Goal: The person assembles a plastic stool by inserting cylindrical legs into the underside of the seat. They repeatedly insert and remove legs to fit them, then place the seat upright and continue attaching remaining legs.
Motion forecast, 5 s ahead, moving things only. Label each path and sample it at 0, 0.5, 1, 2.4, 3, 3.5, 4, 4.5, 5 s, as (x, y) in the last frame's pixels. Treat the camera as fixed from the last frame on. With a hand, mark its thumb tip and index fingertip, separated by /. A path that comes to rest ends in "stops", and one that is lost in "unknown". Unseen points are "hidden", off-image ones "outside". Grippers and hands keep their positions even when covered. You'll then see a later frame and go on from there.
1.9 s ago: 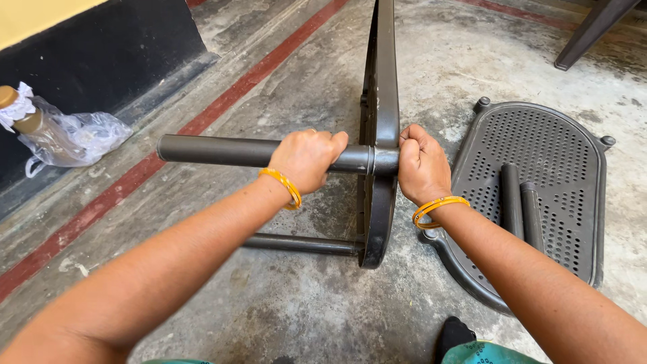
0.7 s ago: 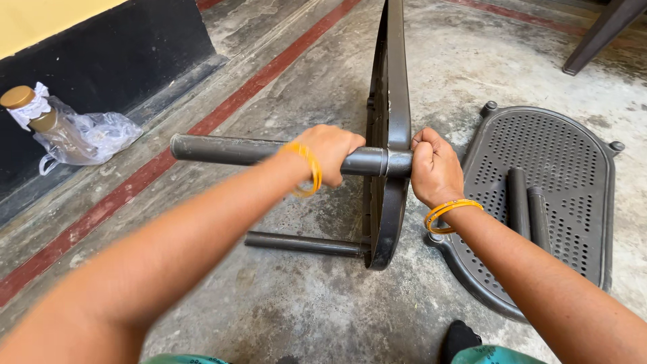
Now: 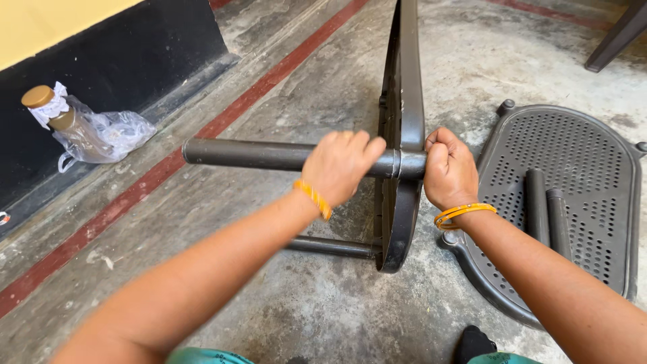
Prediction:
dark plastic stool seat: (403, 131) (404, 135) (403, 136) (374, 136) stops
left hand: (360, 168)/(376, 146) (352, 185)/(374, 163) (353, 185)/(366, 157) (291, 166)/(302, 144) (296, 166)/(308, 143) stops
right hand: (438, 146)/(428, 152) (446, 151)/(435, 157) (443, 151)/(433, 155) (338, 196)/(329, 181) (345, 156)/(344, 157) (354, 197)/(355, 186) (337, 153)/(334, 153) (355, 195)/(347, 185) (330, 162)/(326, 143)

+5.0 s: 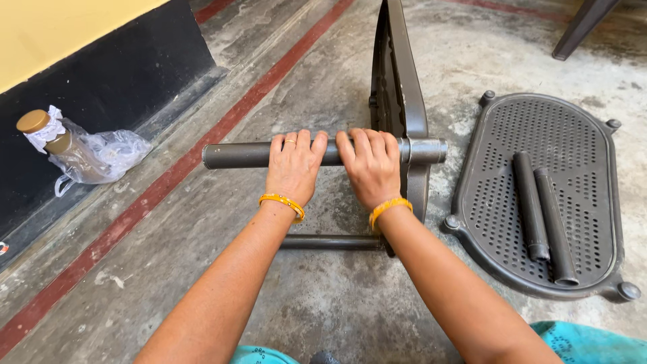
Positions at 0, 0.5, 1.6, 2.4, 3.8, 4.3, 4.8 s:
right hand: (348, 151)/(342, 134) (355, 167)/(353, 152) (362, 165)/(356, 147) (350, 147)/(344, 142) (358, 158)/(349, 147) (353, 164)/(340, 146) (343, 142)/(343, 141)

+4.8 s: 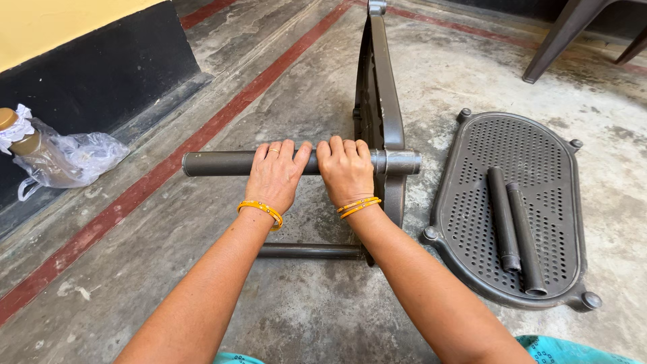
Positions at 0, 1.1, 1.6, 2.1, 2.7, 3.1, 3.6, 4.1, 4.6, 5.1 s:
left hand: (291, 167)/(305, 142) (296, 165)/(313, 145) (309, 163)/(314, 141) (314, 158)/(316, 154) (299, 183)/(309, 168) (322, 151)/(325, 144) (303, 190)/(315, 168) (312, 169)/(318, 157) (308, 192)/(315, 181) (307, 192)/(312, 176)
right hand: (328, 153)/(328, 151) (333, 155)/(332, 147) (337, 173)/(334, 159) (341, 168)/(332, 145) (342, 179)/(337, 162) (352, 168)/(350, 153) (344, 158)/(343, 157) (344, 181)/(345, 167) (355, 181)/(349, 165) (340, 155)/(341, 153)

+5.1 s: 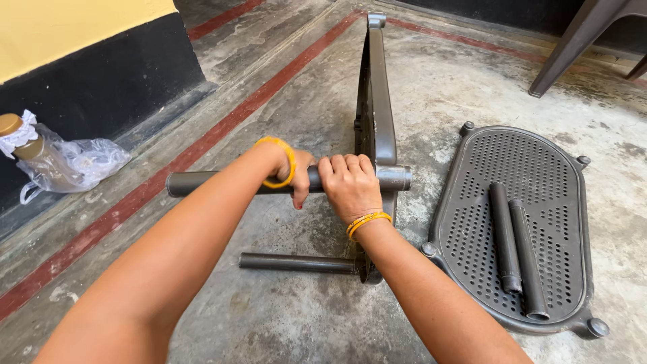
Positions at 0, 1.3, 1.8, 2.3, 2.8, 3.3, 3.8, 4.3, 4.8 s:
dark cylindrical stool leg: (273, 181) (255, 232) (252, 228) (286, 192) (350, 160) (437, 117) (518, 141) (583, 77) (467, 164)
left hand: (297, 206)/(303, 190) (255, 249)/(270, 227) (246, 245)/(262, 224) (239, 219)/(237, 198) (327, 183)/(336, 153) (400, 128)/(409, 100) (422, 175)/(400, 143) (535, 134)/(514, 139) (434, 195)/(429, 169)
right hand: (330, 170)/(331, 168) (304, 250)/(294, 230) (291, 266)/(290, 239) (347, 204)/(331, 174) (436, 167)/(435, 150) (532, 145)/(542, 117) (637, 143)/outside (547, 112)/(532, 114) (453, 187)/(474, 177)

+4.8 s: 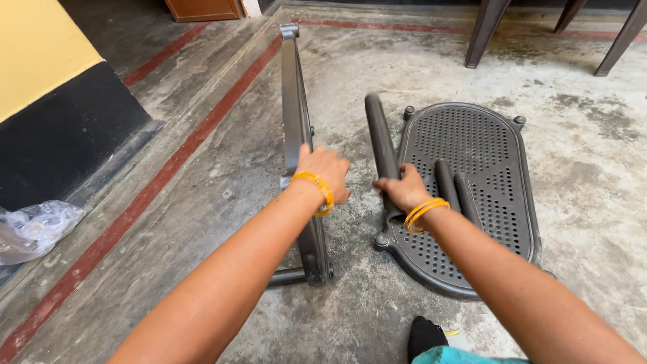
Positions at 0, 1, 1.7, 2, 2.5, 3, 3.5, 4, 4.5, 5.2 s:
dark plastic stool seat: (299, 147) (317, 150) (304, 150) (291, 154) (293, 160) (296, 157) (337, 166) (360, 170) (345, 179) (263, 186)
dark cylindrical stool leg: (385, 157) (420, 207) (424, 216) stops
dark cylindrical stool leg: (283, 277) (283, 277) (283, 277) (283, 277) (283, 277) (283, 277) (283, 277) (254, 261) (208, 170) (153, 71)
left hand: (347, 196)/(340, 172) (355, 198)/(346, 176) (368, 197)/(349, 171) (349, 171)/(337, 142) (273, 207)/(268, 197) (315, 278)/(315, 283) (324, 276)/(329, 281) (309, 258)/(309, 270) (248, 194)/(241, 195) (174, 113)/(155, 102)
right hand: (375, 182)/(398, 167) (412, 253)/(412, 231) (349, 227)/(356, 188) (287, 227)/(282, 200) (282, 210)/(293, 174) (283, 202)/(299, 176) (342, 195)/(363, 168) (398, 180)/(410, 162) (424, 195)/(418, 186) (363, 211)/(367, 206)

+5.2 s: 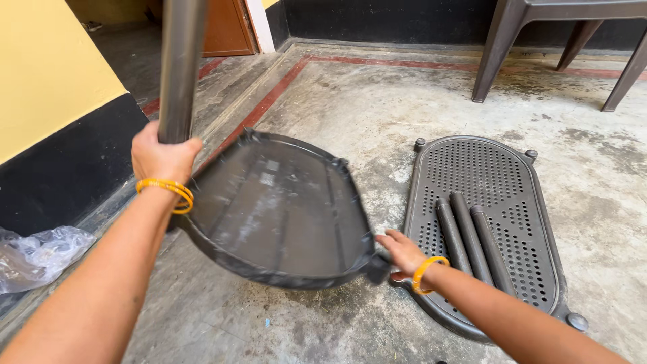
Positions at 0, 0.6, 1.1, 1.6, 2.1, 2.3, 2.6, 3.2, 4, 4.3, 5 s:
dark plastic stool seat: (278, 212) (282, 204) (312, 199) (307, 202) (294, 201) (297, 204) (292, 201) (297, 203) (288, 214) stops
dark cylindrical stool leg: (179, 101) (343, 239) (431, 267) (411, 274) (375, 276) (381, 277) (377, 282) (376, 276) (353, 293) (348, 286) (368, 274)
left hand: (195, 140)/(176, 130) (298, 239)/(297, 219) (321, 266)/(330, 240) (297, 273)/(306, 238) (295, 266)/(294, 240) (296, 266)/(293, 238) (292, 263)/(294, 234) (293, 267)/(296, 235) (283, 268)/(286, 235) (287, 269)/(286, 238) (279, 277)/(282, 233)
right hand: (382, 240)/(385, 233) (339, 327)/(322, 303) (347, 269)/(332, 230) (338, 283)/(341, 265) (344, 274)/(340, 254) (344, 258)/(336, 239) (342, 254)/(335, 235) (322, 277)/(329, 265) (328, 283)/(334, 269) (337, 279)/(344, 263) (322, 255)/(318, 231)

